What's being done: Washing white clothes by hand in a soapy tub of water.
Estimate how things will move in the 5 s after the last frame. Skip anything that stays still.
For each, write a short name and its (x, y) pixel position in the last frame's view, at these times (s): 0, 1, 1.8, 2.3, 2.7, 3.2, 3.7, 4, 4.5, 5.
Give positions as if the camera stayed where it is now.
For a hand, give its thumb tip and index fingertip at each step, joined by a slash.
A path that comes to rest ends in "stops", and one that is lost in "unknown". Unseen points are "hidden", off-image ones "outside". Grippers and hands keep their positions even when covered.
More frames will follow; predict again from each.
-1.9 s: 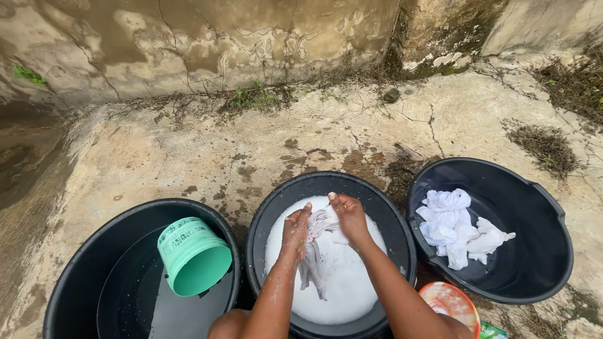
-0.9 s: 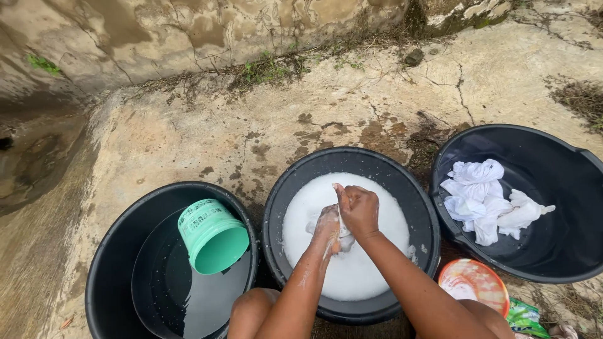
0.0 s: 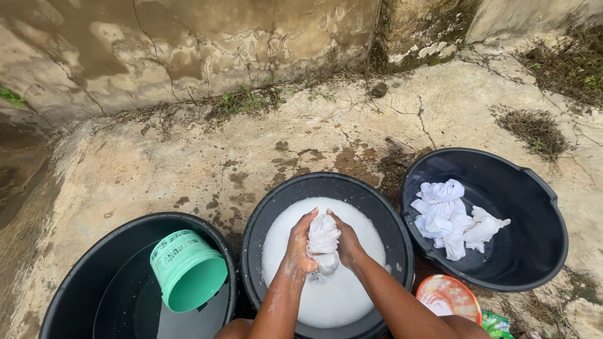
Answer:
wet white cloth: (323, 241) (318, 241) (335, 240) (325, 223) (323, 246) (327, 255) (309, 261) (309, 261) (326, 240) (318, 243)
left hand: (313, 211)/(319, 218) (314, 229)/(320, 233) (325, 237)/(316, 218) (308, 216)/(311, 223) (311, 216)/(317, 230) (316, 224)/(321, 233) (301, 227)/(316, 228) (304, 228)/(317, 227) (329, 242)/(328, 237) (315, 233)/(318, 228)
right hand: (330, 211)/(318, 218) (306, 224)/(316, 241) (346, 194)/(350, 199) (347, 225)/(340, 218) (296, 257)/(307, 264) (311, 215)/(318, 227) (288, 246)/(287, 250) (296, 238)/(299, 245) (346, 186)/(353, 197) (344, 254)/(337, 239)

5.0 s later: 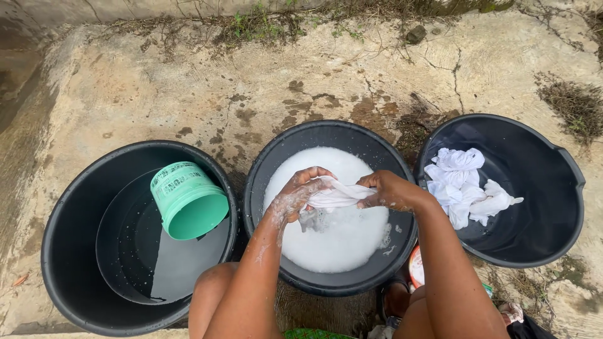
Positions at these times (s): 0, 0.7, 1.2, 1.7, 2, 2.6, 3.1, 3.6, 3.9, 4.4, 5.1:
wet white cloth: (333, 196) (324, 199) (324, 206) (329, 213) (330, 217) (322, 200) (358, 186) (331, 219) (334, 226) (339, 212) (368, 172)
left hand: (332, 185)/(335, 180) (324, 169)/(333, 172) (311, 189)/(325, 193) (324, 189)/(329, 194) (328, 187)/(331, 192) (314, 162)/(326, 164) (339, 189)/(339, 190) (314, 182)/(332, 183) (319, 186)/(328, 187) (330, 180)/(336, 183) (348, 194)/(342, 188)
right hand: (358, 211)/(352, 195) (331, 168)/(334, 188) (299, 213)/(308, 225) (331, 169)/(332, 185) (337, 163)/(342, 178) (325, 206)/(330, 187) (382, 164)/(387, 158) (313, 177)/(323, 193) (323, 181)/(329, 192) (340, 154)/(351, 175) (378, 146)/(381, 152)

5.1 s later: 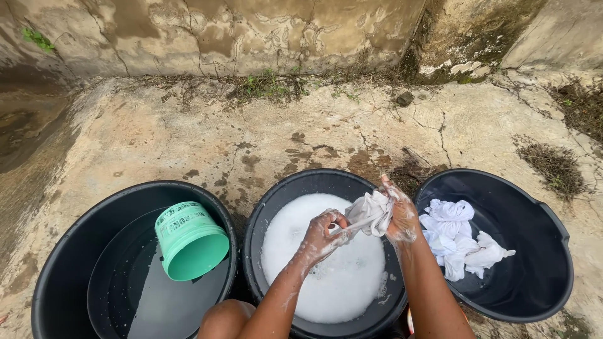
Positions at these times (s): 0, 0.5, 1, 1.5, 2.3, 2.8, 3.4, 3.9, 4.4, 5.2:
wet white cloth: (367, 215) (335, 244) (322, 232) (320, 252) (330, 270) (324, 279) (325, 269) (326, 251) (328, 257) (317, 238)
left hand: (348, 234)/(343, 229) (328, 215)/(324, 215) (326, 215)/(328, 223) (311, 220)/(330, 223) (312, 253)/(295, 246) (323, 261)/(310, 259) (322, 255)/(324, 264) (305, 245)/(317, 249) (312, 237)/(312, 247) (308, 222)/(319, 225)
right hand: (375, 191)/(378, 196) (362, 245)/(363, 230) (310, 238)/(317, 249) (325, 210)/(328, 224) (369, 236)/(375, 239) (339, 265)/(350, 255) (321, 236)/(322, 237) (305, 235)/(306, 244) (348, 233)/(342, 240) (329, 227)/(327, 215)

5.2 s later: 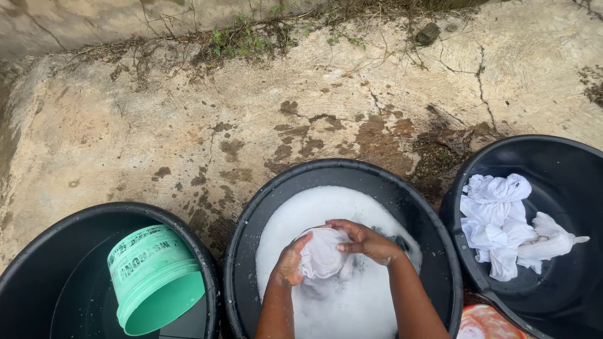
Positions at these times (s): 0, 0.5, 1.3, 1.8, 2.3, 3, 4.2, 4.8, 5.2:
wet white cloth: (323, 252) (346, 249) (347, 252) (421, 279) (437, 297) (466, 300) (419, 290) (311, 246) (332, 272)
left hand: (311, 233)/(326, 231) (328, 240)/(337, 240) (336, 232)/(345, 233) (416, 254)/(422, 254) (438, 272)/(438, 274) (484, 289)/(477, 289) (408, 256)/(415, 254) (282, 236)/(306, 223) (300, 250)/(322, 236)
right hand: (338, 240)/(334, 222) (352, 222)/(356, 223) (394, 257)/(383, 240) (473, 317)/(467, 311) (436, 319)/(458, 295) (437, 312)/(461, 306) (452, 290)/(450, 281) (327, 328)/(306, 295) (364, 222)/(352, 212)

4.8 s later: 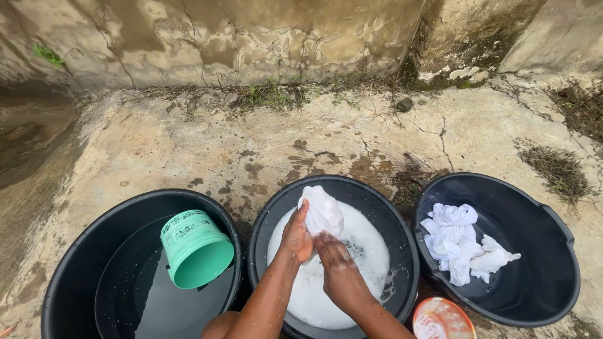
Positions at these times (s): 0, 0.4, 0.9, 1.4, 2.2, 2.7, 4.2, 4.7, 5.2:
wet white cloth: (322, 213) (335, 235) (330, 236) (348, 229) (331, 257) (326, 247) (342, 238) (343, 226) (321, 253)
left hand: (305, 201)/(319, 200) (317, 208)/(329, 208) (320, 209)/(329, 212) (333, 218)/(330, 225) (336, 227)/(340, 236) (331, 228)/(336, 234) (326, 202)/(330, 217) (327, 203)/(330, 218) (327, 223)/(334, 234)
right hand: (331, 264)/(319, 239) (357, 202)/(349, 203) (354, 210)/(335, 214) (365, 198)/(366, 196) (328, 233)/(324, 235) (325, 231)/(325, 238) (353, 208)/(350, 218) (352, 201)/(346, 206) (313, 248)/(316, 252)

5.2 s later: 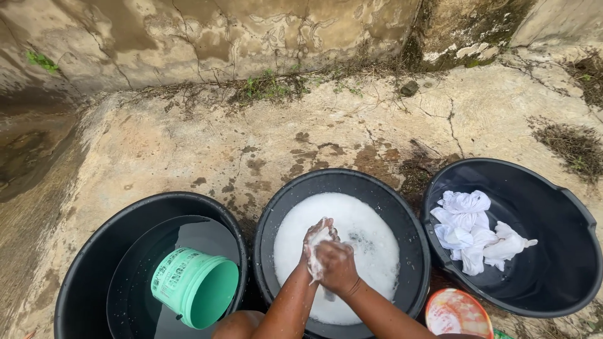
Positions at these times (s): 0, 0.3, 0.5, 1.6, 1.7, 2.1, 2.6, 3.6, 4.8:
wet white cloth: (318, 252) (323, 242) (331, 244) (346, 236) (353, 227) (361, 215) (334, 227) (325, 244) (355, 217)
left hand: (325, 220)/(332, 230) (322, 222)/(332, 228) (324, 217)/(335, 222) (339, 218)/(345, 220) (341, 229)/(342, 224) (324, 206)/(321, 211) (321, 204)/(317, 205) (339, 230)/(343, 232) (345, 237)/(345, 222)
right hand: (307, 250)/(312, 254) (319, 236)/(327, 248) (329, 224)/(337, 240) (358, 189)/(350, 199) (370, 181)/(360, 187) (390, 179)/(383, 180) (357, 233)/(362, 222) (307, 248)/(309, 241) (378, 168)/(379, 179)

